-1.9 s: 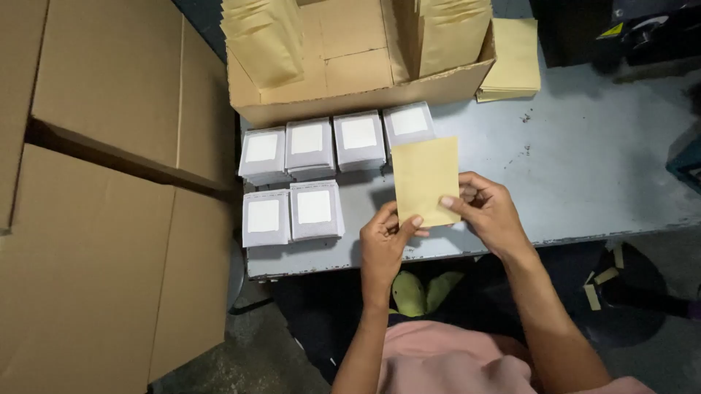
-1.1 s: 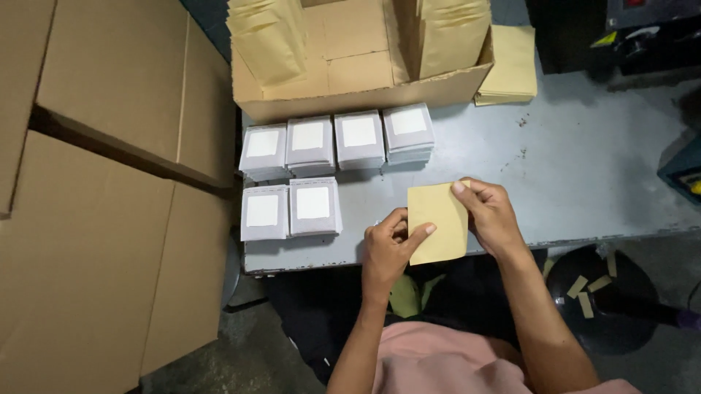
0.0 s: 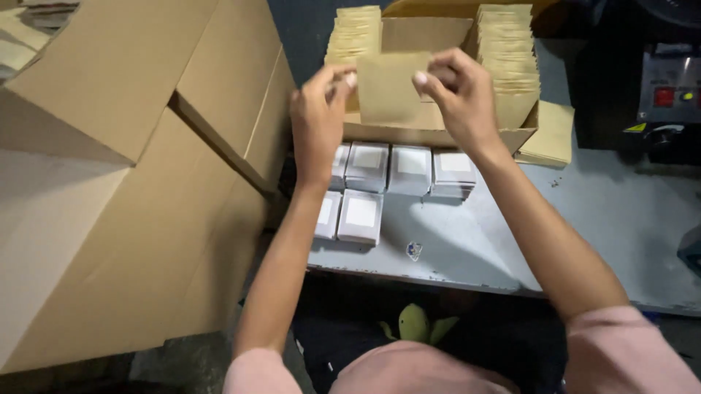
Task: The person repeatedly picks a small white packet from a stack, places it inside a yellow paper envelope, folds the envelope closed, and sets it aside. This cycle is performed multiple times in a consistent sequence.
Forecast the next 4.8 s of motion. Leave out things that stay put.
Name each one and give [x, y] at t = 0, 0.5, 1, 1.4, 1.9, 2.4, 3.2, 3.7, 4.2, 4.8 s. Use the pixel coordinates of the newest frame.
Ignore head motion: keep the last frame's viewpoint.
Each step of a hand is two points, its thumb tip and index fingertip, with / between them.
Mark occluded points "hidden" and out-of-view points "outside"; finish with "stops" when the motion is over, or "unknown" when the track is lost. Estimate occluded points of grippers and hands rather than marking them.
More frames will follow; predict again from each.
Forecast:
yellow paper envelope: [391, 86] [351, 97] stops
yellow paper envelope: [550, 132] [550, 132] [550, 132] [550, 132] [550, 132] [550, 132] [547, 133] [550, 148] [452, 220] [448, 220]
left hand: [349, 78]/[360, 75] [321, 84]/[326, 86] [317, 103]/[324, 77] [322, 104]/[324, 80] [358, 117]/[346, 88] [443, 226]/[450, 211] [447, 226]/[449, 212] [447, 228]/[449, 212] [442, 227]/[438, 222] [433, 218]/[437, 222]
right hand: [415, 75]/[429, 75] [365, 90]/[374, 86] [368, 89]/[375, 88] [384, 84]/[374, 83] [429, 89]/[428, 82] [559, 154]/[554, 141] [534, 160]/[530, 153] [574, 166]/[579, 152] [467, 229]/[481, 202] [468, 231]/[478, 205]

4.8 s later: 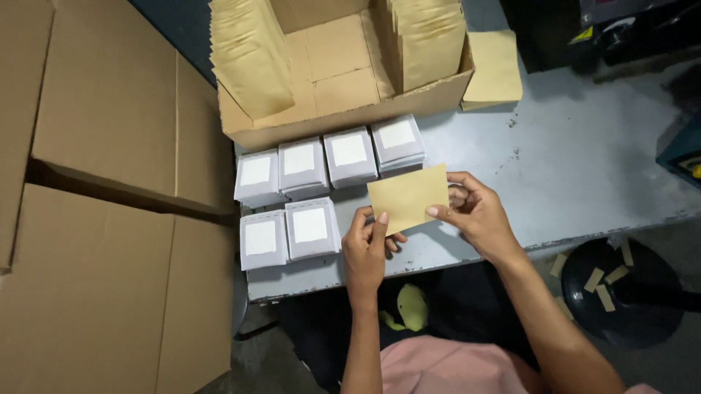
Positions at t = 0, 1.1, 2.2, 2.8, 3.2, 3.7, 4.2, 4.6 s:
yellow paper envelope: [409, 199] [439, 203] [406, 205] [404, 207] [411, 208] [416, 209] [427, 201] [415, 219]
left hand: [384, 213]/[391, 213] [424, 244]/[408, 221] [370, 219]/[375, 221] [368, 220]/[374, 222] [372, 222]/[378, 220] [371, 223]/[381, 220] [381, 221]/[387, 220] [375, 223]/[386, 220]
right hand: [428, 213]/[432, 179] [436, 209]/[437, 193] [436, 199]/[440, 181] [434, 208]/[442, 189] [435, 203]/[437, 201] [451, 197]/[448, 211] [457, 189]/[443, 199] [440, 203]/[434, 216]

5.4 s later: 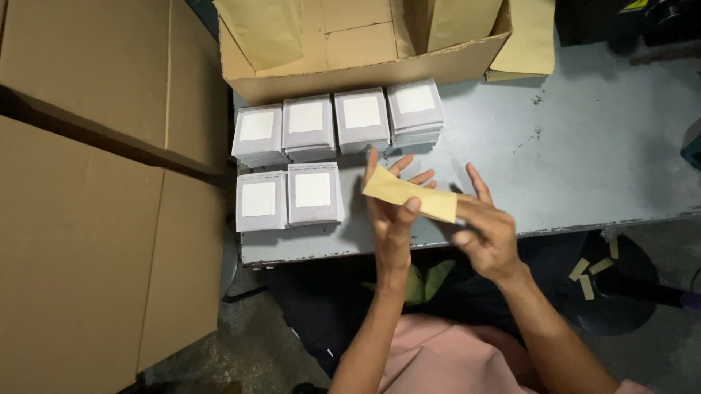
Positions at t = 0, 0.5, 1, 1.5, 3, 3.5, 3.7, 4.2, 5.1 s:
yellow paper envelope: [411, 196] [396, 200] [394, 199] [396, 194] [407, 202] [409, 198] [409, 198] [411, 202] [437, 194]
small white packet: [415, 100] [411, 102] [433, 105] [499, 151] [467, 214] [459, 201] [445, 205] hidden hidden
left hand: [418, 199]/[372, 153] [394, 202]/[357, 164] [393, 201]/[356, 163] [373, 191]/[362, 162] [391, 199]/[371, 179] [403, 191]/[379, 180] [402, 190]/[379, 181] [405, 190]/[378, 180] [412, 194]/[406, 186]
right hand: [457, 236]/[433, 205] [424, 105]/[455, 101] [445, 114]/[468, 88] [505, 164]/[520, 146] [460, 210]/[457, 210] [463, 207]/[486, 180] [459, 206]/[479, 175] [458, 216]/[450, 172] [464, 211]/[481, 152]

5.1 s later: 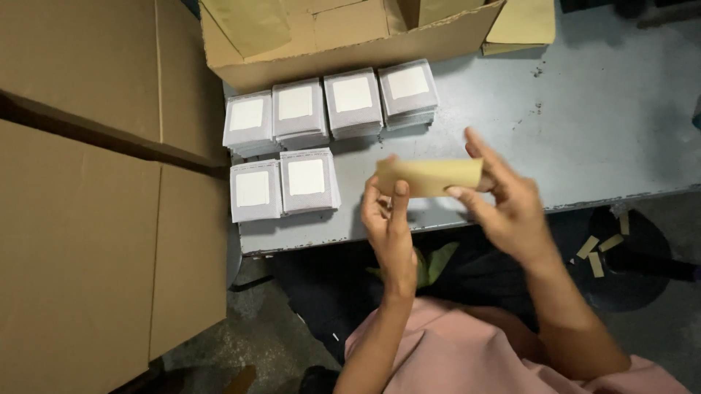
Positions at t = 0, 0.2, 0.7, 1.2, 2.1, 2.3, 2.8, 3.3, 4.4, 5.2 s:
yellow paper envelope: [429, 177] [434, 165] [419, 168] [445, 174] [425, 154] [431, 158] [440, 156] [452, 172] [254, 9] [251, 25]
left hand: [403, 179]/[399, 171] [408, 186]/[410, 186] [408, 184]/[397, 173] [408, 180]/[387, 163] [408, 177]/[393, 162] [409, 182]/[397, 164] [423, 195]/[405, 171] [433, 204]/[420, 194] [192, 30]/outside [217, 48]/[210, 22]
right hand: [459, 194]/[473, 132] [475, 163]/[513, 97] [485, 149]/[488, 110] [457, 162]/[465, 147] [438, 174]/[436, 146] [457, 156]/[444, 153] [458, 159]/[455, 145] [476, 150]/[465, 160] outside outside

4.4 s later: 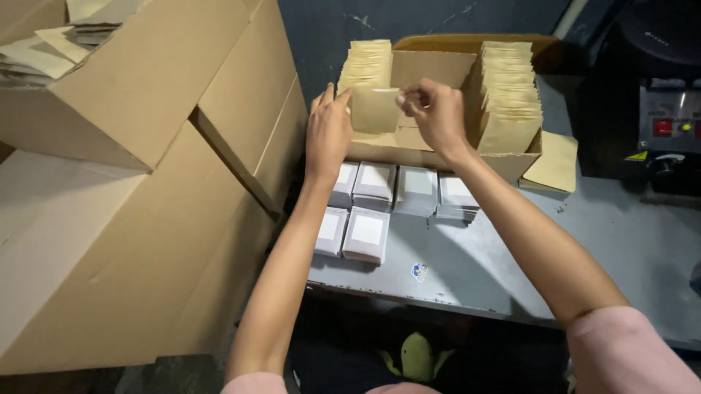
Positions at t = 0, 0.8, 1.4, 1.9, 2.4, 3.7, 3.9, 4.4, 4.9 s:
yellow paper envelope: [375, 111] [360, 119] stops
yellow paper envelope: [554, 162] [554, 162] [554, 162] [554, 162] [565, 138] [463, 227] [462, 226] [476, 237] [476, 228]
left hand: [344, 110]/[351, 92] [340, 125]/[340, 110] [409, 170]/[406, 143] [452, 244]/[454, 227] [454, 244]/[454, 227] [428, 233]/[432, 244] [425, 233]/[430, 245] [445, 247]/[430, 215] [451, 248]/[426, 208]
right hand: [403, 99]/[402, 90] [386, 107]/[378, 99] [478, 111]/[485, 151] [556, 167]/[552, 158] [551, 170]/[541, 154] [494, 234]/[487, 220] [498, 233]/[490, 218] [493, 239]/[492, 241] [487, 239]/[505, 214]

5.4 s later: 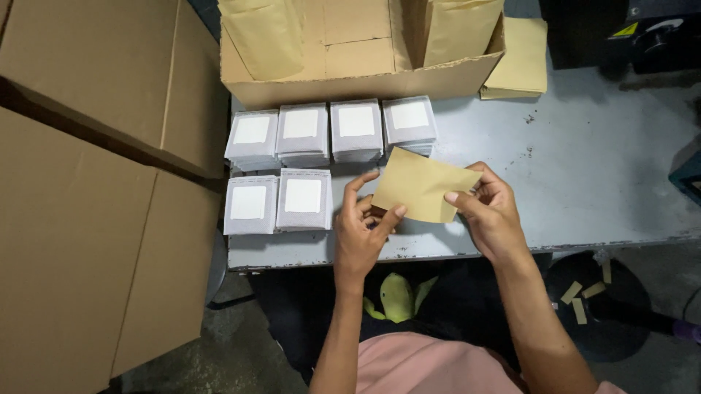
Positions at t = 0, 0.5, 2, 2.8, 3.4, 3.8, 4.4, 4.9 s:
yellow paper envelope: [425, 186] [420, 205] [418, 187] [423, 191] [430, 195] [428, 208] [461, 185] [453, 189]
left hand: [403, 209]/[376, 174] [412, 220]/[399, 228] [381, 197]/[379, 203] [386, 199]/[383, 198] [394, 204]/[389, 197] [385, 201]/[394, 211] [406, 209]/[407, 196] [408, 209]/[402, 205]
right hand: [450, 196]/[458, 185] [434, 203]/[432, 192] [459, 192]/[474, 171] [457, 189]/[459, 189] [466, 195]/[465, 198] [465, 197]/[449, 203] [507, 176]/[487, 165] [499, 181]/[477, 173]

